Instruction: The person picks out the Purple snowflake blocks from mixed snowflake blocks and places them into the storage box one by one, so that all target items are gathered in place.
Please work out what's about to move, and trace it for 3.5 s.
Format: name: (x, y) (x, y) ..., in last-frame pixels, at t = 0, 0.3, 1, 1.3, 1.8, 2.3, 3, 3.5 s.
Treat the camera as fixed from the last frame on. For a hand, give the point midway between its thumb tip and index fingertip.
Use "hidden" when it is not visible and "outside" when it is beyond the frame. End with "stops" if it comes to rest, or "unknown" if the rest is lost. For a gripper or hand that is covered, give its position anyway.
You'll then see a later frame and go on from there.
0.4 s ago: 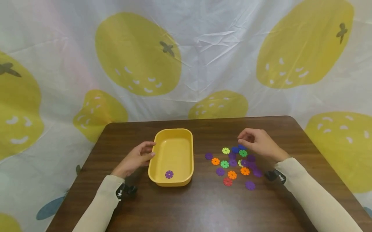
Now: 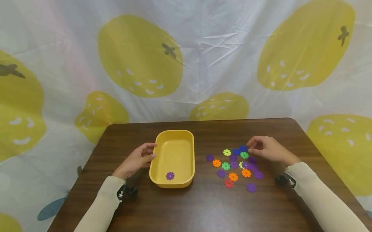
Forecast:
purple snowflake block: (252, 160) (252, 160) (253, 160) (253, 160) (253, 155) (245, 143) (224, 143) (205, 145)
right hand: (246, 147) (250, 153) (251, 158) (251, 159) (249, 154) (240, 144) (222, 142) (203, 144)

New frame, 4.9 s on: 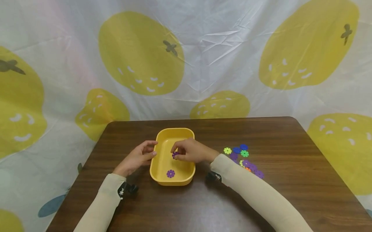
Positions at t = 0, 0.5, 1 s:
purple snowflake block: (175, 155) (173, 169) (173, 169)

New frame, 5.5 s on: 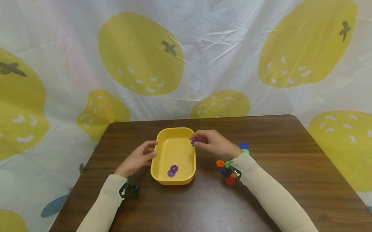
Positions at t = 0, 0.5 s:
purple snowflake block: (195, 142) (183, 142)
right hand: (193, 142) (183, 142)

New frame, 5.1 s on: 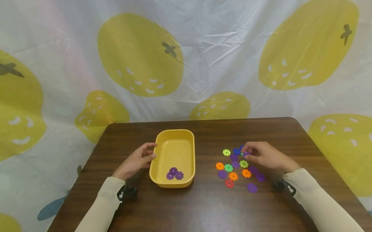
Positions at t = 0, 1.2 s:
purple snowflake block: (246, 155) (210, 144)
right hand: (242, 154) (208, 143)

